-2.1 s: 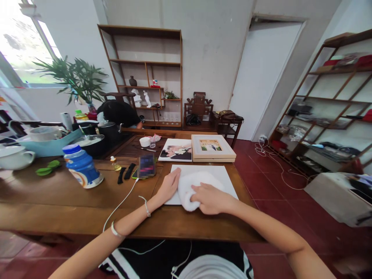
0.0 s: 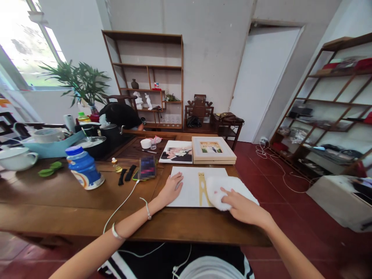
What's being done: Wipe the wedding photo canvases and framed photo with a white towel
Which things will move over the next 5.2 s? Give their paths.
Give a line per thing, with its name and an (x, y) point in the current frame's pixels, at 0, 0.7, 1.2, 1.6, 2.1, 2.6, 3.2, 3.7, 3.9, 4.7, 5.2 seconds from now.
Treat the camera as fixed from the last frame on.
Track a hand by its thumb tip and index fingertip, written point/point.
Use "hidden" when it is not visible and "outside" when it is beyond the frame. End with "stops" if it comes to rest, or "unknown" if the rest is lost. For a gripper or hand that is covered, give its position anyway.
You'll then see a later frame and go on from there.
white towel: (229, 193) (226, 183) (223, 175) (233, 200) (221, 173) (228, 192) (221, 189) (210, 173) (206, 179) (199, 177) (201, 183)
right hand: (236, 209)/(221, 207) (232, 198)/(219, 195) (227, 188)/(217, 184) (238, 214)/(225, 215) (219, 185)/(212, 182) (230, 206)/(224, 206) (222, 204)/(213, 202) (204, 183)/(199, 182) (203, 194)/(195, 190) (195, 191)/(188, 186) (200, 195)/(192, 191)

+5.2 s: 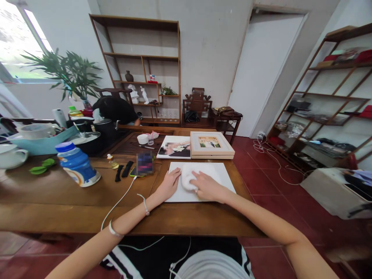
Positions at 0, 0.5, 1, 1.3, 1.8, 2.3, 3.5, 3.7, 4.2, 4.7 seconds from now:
white towel: (199, 178) (200, 183) (199, 169) (187, 185) (201, 172) (185, 166) (222, 173) (221, 171) (230, 183) (222, 179)
left hand: (178, 178)/(185, 174) (177, 178)/(184, 173) (177, 172)/(181, 165) (168, 164)/(171, 158) (179, 178)/(185, 175) stops
right hand: (198, 190)/(191, 186) (198, 196)/(194, 195) (197, 181)/(190, 178) (185, 200)/(178, 199) (193, 177)/(195, 179) (173, 167)/(175, 168) (215, 172)/(213, 170) (213, 176)/(214, 176) (236, 193)/(227, 191) (229, 194)/(216, 192)

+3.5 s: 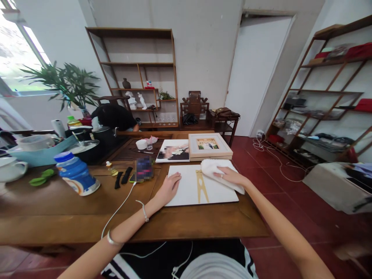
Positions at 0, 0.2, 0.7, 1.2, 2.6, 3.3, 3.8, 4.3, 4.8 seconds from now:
white towel: (220, 174) (219, 172) (229, 184) (221, 179) (220, 173) (222, 184) (200, 192) (202, 171) (199, 187)
right hand: (214, 173)/(212, 172) (212, 177)/(213, 177) (235, 193)/(226, 192) (228, 194)/(216, 193) (215, 179)/(216, 179) (218, 190)/(215, 191) (201, 213)/(193, 211) (193, 181)/(190, 178) (190, 198)/(191, 195)

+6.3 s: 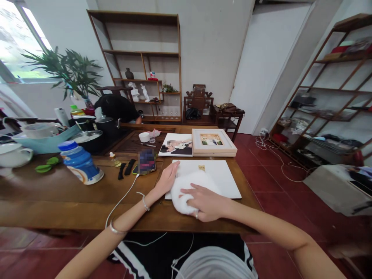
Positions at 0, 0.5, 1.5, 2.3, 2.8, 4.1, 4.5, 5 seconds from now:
white towel: (193, 192) (191, 167) (227, 186) (235, 192) (223, 165) (232, 192) (219, 167) (207, 185)
left hand: (176, 166)/(181, 163) (182, 177)/(187, 172) stops
right hand: (192, 214)/(188, 210) (179, 164)/(182, 168) (226, 203)/(224, 204) (240, 208)/(230, 210) (219, 171)/(216, 172) (232, 208)/(225, 209) (213, 175)/(210, 176) (208, 204)/(201, 202)

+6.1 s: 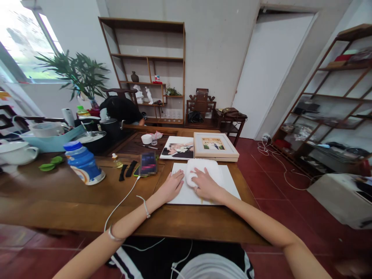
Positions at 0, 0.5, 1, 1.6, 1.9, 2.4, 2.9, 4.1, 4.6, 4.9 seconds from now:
white towel: (203, 174) (203, 175) (195, 191) (187, 168) (209, 169) (235, 194) (225, 171) (236, 198) (224, 170) (223, 172)
left hand: (183, 181)/(187, 176) (183, 181)/(187, 174) (180, 172)/(183, 168) (183, 180)/(188, 181) (182, 181)/(187, 179) (184, 182)/(187, 175) stops
right hand: (197, 188)/(192, 184) (198, 187)/(194, 185) (197, 208)/(193, 208) (179, 168)/(178, 169) (203, 170)/(200, 171) (233, 204)/(228, 202) (221, 175)/(218, 174) (234, 208)/(230, 207) (222, 173)/(216, 171) unknown

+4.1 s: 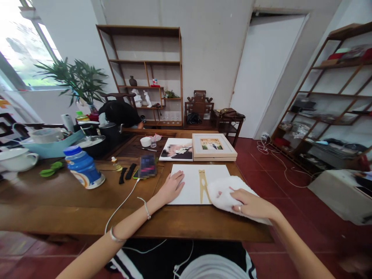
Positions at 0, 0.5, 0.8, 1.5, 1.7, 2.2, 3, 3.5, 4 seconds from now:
white towel: (235, 196) (223, 170) (222, 171) (219, 176) (213, 186) (208, 172) (206, 180) (202, 178) (202, 172)
right hand: (233, 206)/(229, 205) (220, 173)/(215, 171) unknown

